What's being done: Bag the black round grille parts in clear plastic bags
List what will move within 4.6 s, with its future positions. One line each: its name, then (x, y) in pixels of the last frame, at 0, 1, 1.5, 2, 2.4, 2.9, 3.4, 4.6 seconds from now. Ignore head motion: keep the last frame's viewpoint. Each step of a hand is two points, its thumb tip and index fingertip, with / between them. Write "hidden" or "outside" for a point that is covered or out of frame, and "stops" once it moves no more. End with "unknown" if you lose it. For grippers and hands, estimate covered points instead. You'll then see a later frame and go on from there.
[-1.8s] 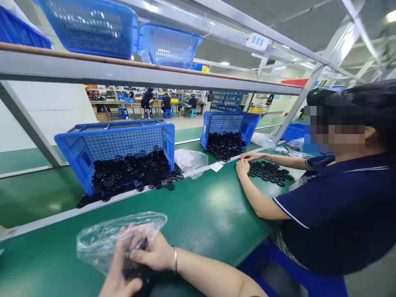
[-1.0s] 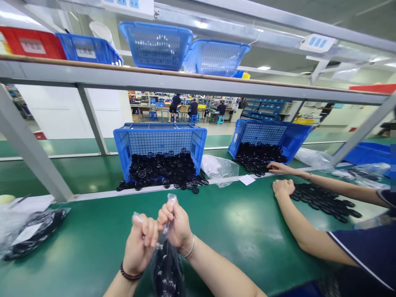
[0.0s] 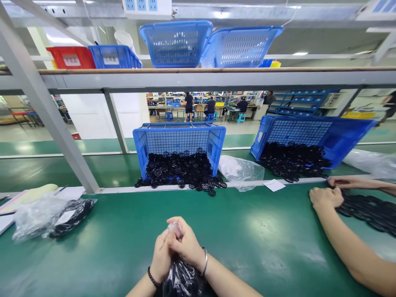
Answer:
clear plastic bag of black grilles: (181, 276) (183, 248) (180, 247) (180, 255) (182, 270) (181, 275) (180, 274) (183, 270)
left hand: (173, 229)/(178, 244) (189, 246)/(187, 248) (168, 230)/(180, 239) (171, 229)/(179, 223) (172, 234)/(167, 230) (175, 241)/(171, 229) (169, 234)/(172, 232) (177, 241)/(185, 245)

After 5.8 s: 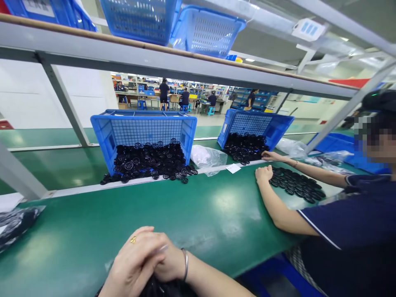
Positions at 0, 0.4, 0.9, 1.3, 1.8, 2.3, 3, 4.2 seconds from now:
clear plastic bag of black grilles: (155, 289) (160, 282) (24, 289) outside outside stops
left hand: (156, 253)/(161, 236) (158, 272)/(163, 245) outside outside (98, 192)/(87, 183) (105, 172)/(109, 177) (112, 178)/(114, 176) (135, 175)/(140, 177)

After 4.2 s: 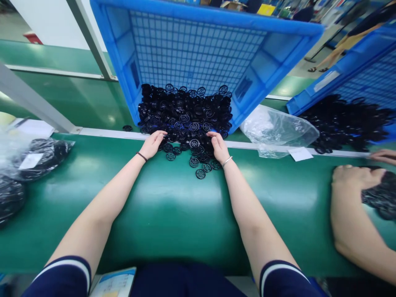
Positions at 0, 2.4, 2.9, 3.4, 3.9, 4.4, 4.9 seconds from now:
black round grille: hidden hidden hidden hidden (169, 168) (164, 204) (162, 206)
black round grille: hidden hidden hidden hidden (180, 179) (172, 197) (172, 200)
right hand: (213, 135)/(207, 132) (179, 195)/(178, 195) (182, 191)/(181, 191) (178, 169)/(175, 156) (179, 183)/(178, 182) (171, 190)/(171, 190) (169, 155)/(169, 152)

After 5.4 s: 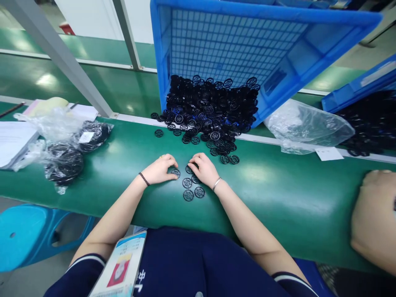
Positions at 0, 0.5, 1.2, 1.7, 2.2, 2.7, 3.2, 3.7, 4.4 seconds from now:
black round grille: (175, 173) (177, 164) stops
black round grille: (159, 133) (162, 141) hidden hidden hidden hidden hidden hidden hidden
black round grille: hidden (195, 149) (228, 161) (219, 167) (215, 178) stops
black round grille: hidden hidden hidden hidden (225, 151) (227, 177) stops
left hand: (174, 171)/(175, 164) (162, 141)/(165, 137) (198, 164)/(201, 161) (210, 175)/(208, 175) (213, 164)/(215, 158) (209, 172)/(204, 173) (224, 153)/(223, 156) (221, 163)/(222, 162) (205, 147)/(208, 146)
right hand: (190, 161)/(189, 161) (195, 151)/(193, 145) (223, 161)/(222, 158) (221, 166)/(217, 166) (227, 157)/(224, 152) (232, 172)/(228, 172) (237, 163)/(232, 161) (235, 162)/(232, 163) (221, 159)/(223, 157)

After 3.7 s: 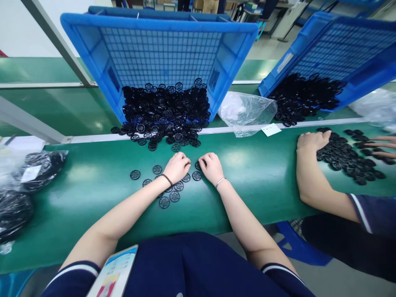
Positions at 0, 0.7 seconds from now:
left hand: (188, 161)/(189, 160) (171, 150)/(174, 149)
right hand: (200, 158)/(199, 159) (187, 158)/(188, 155)

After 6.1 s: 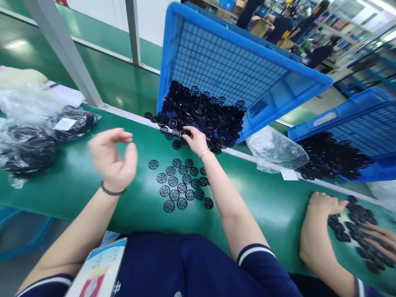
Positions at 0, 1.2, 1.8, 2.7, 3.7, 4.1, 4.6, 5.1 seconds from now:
black round grille: (153, 165) (150, 160) (162, 152) hidden hidden hidden hidden hidden
left hand: (141, 141)/(133, 130) (147, 154)/(149, 154) (150, 154)/(159, 149) (158, 136)/(165, 132) (177, 136)/(178, 136) (165, 145)/(166, 147) (192, 152)/(197, 150) (189, 158)/(192, 160)
right hand: (183, 134)/(181, 128) (174, 149)/(173, 147) (173, 149)/(174, 143) (165, 144)/(163, 139) (181, 151)/(178, 147) (179, 152)/(177, 150) (206, 148)/(205, 144) (217, 165)/(217, 163)

